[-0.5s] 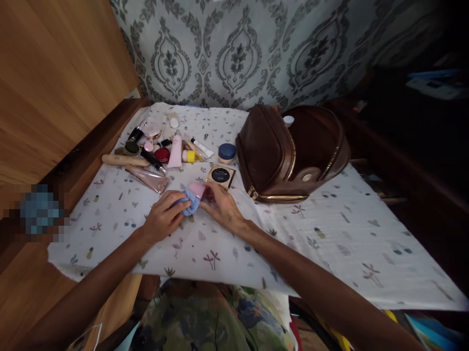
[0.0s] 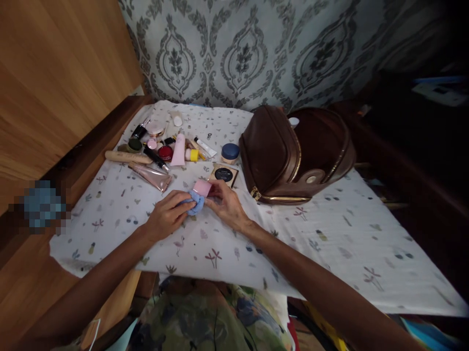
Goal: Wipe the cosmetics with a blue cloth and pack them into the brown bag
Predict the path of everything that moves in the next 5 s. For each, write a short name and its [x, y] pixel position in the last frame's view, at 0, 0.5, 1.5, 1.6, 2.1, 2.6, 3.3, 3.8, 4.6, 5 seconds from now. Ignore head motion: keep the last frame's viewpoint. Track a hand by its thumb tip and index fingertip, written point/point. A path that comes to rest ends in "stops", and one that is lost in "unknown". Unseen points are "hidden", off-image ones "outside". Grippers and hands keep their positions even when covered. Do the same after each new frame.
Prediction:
blue cloth: [196, 203] [196, 206] [184, 201] [184, 201] [184, 202] [191, 199] [196, 202] [201, 192] [196, 190] [201, 201]
pink round jar: [202, 188] [204, 190] [200, 197] [201, 194] [201, 195] [212, 187] [218, 183] [215, 191] [222, 188] [220, 186]
left hand: [187, 208]/[199, 205] [185, 208]/[197, 207] [197, 204]/[198, 190] [197, 203]/[198, 191] [196, 206]/[196, 187] [199, 196]/[195, 191] [203, 193]/[201, 189] [203, 194]/[216, 184] [201, 192]/[206, 182] [209, 197]/[209, 185]
right hand: [200, 200]/[206, 184] [205, 196]/[209, 183] [203, 208]/[205, 189] [203, 208]/[206, 188] [204, 203]/[203, 186] [208, 198]/[213, 176] [213, 195]/[219, 172] [208, 203]/[213, 180] [222, 192]/[216, 178] [225, 194]/[218, 174]

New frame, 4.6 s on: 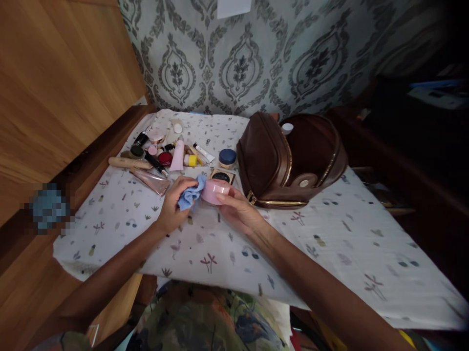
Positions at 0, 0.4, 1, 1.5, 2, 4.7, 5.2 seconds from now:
blue cloth: [191, 194] [196, 204] [201, 196] [189, 195] [202, 190] [231, 200] [232, 200]
pink round jar: [215, 192] [213, 189] [217, 184] [214, 190] [229, 178] hidden hidden
left hand: [195, 196]/[201, 186] [204, 200]/[205, 189] [199, 209]/[212, 200] [190, 199]/[195, 193] [208, 184]/[202, 171] [233, 200]/[233, 196] [232, 201]/[233, 196]
right hand: [215, 195]/[211, 182] [216, 197]/[212, 179] [215, 191]/[215, 178] [221, 189]/[211, 185] [219, 195]/[227, 160] unknown

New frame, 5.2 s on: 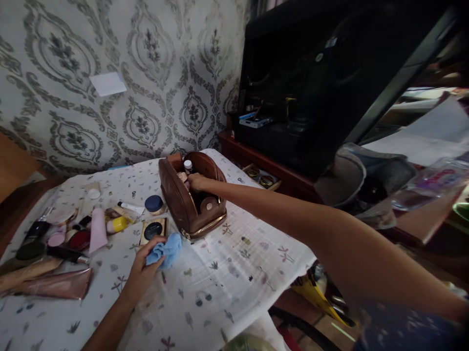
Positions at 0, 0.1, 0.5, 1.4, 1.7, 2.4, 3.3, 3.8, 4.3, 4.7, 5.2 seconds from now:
blue cloth: [166, 252] [164, 249] [129, 237] [140, 236] [133, 243] [125, 246] [116, 242] [123, 245] [126, 246] [121, 243] [122, 241]
gold and black square compact: [153, 231] [153, 231] [153, 231] [154, 233] [152, 239] [147, 234] [145, 235] [144, 240] [142, 239] [138, 241] [147, 237]
left hand: [165, 253]/[167, 245] [162, 252]/[163, 242] [125, 240]/[124, 230] [143, 249]/[146, 229] [135, 249]/[140, 240] [132, 241]/[132, 238] [125, 245]/[123, 235] [128, 256]/[133, 235] [125, 249]/[129, 233] [121, 253]/[125, 231] [126, 261]/[134, 233]

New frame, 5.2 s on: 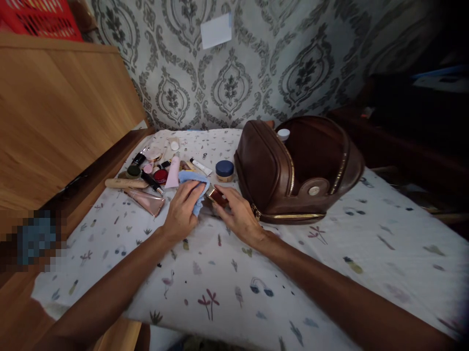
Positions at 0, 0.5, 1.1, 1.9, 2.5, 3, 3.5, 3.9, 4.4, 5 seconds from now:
blue cloth: [195, 187] [198, 188] [195, 192] [205, 190] [195, 191] [195, 192] [192, 193] [200, 187] [203, 189] [198, 199]
gold and black square compact: [215, 195] [218, 196] [216, 196] [224, 208] [213, 202] [226, 200] [209, 197] [219, 205] [213, 203] [213, 193]
left hand: [193, 206]/[208, 185] [196, 207]/[213, 185] [193, 202]/[203, 179] [208, 216]/[225, 201] [189, 201]/[201, 180] [210, 214]/[228, 201] [187, 199]/[200, 180] [200, 209]/[221, 195] [196, 211]/[217, 196] [195, 205]/[206, 206]
right hand: [216, 203]/[210, 186] [217, 202]/[211, 194] [215, 203]/[212, 195] [214, 209]/[213, 203] [215, 200]/[216, 195] [213, 205]/[214, 190] [211, 207]/[214, 191] [212, 208]/[209, 197] [205, 212]/[207, 193] [214, 193]/[215, 194]

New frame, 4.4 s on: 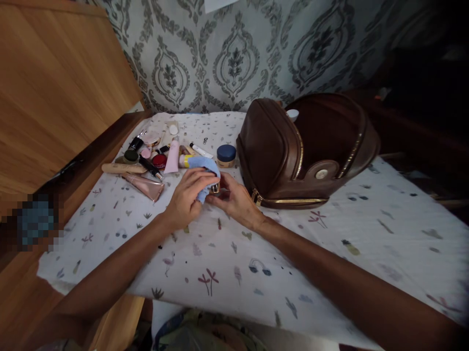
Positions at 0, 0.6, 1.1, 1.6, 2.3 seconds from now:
blue cloth: [204, 173] [199, 183] [193, 183] [196, 185] [206, 184]
gold and black square compact: [214, 187] [214, 177] [217, 175] [212, 186] [239, 136]
left hand: [197, 195]/[219, 180] [196, 190]/[207, 191] [198, 180]/[200, 164] [209, 187]/[208, 166] [207, 180]/[205, 166]
right hand: [206, 196]/[208, 178] [216, 177]/[217, 178] [222, 173]/[216, 171] [203, 207]/[217, 162] [237, 144]/[258, 156]

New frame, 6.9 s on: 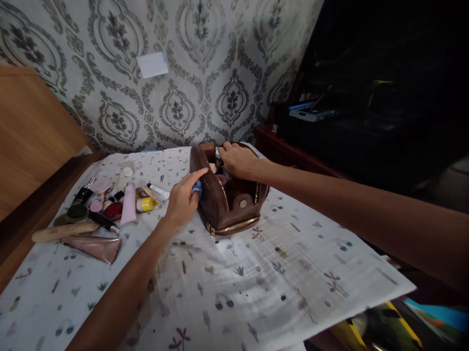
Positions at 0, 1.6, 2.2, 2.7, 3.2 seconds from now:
blue cloth: [197, 188] [197, 193] [198, 194] [196, 195] [183, 217]
left hand: [192, 193]/[208, 171] [191, 197]/[206, 169] [192, 198]/[207, 169] [191, 199]/[201, 168] [175, 223]/[182, 200]
right hand: [225, 164]/[222, 155] [218, 180]/[214, 183] [230, 173]/[229, 169] [232, 168]/[228, 167] [232, 169]/[228, 168]

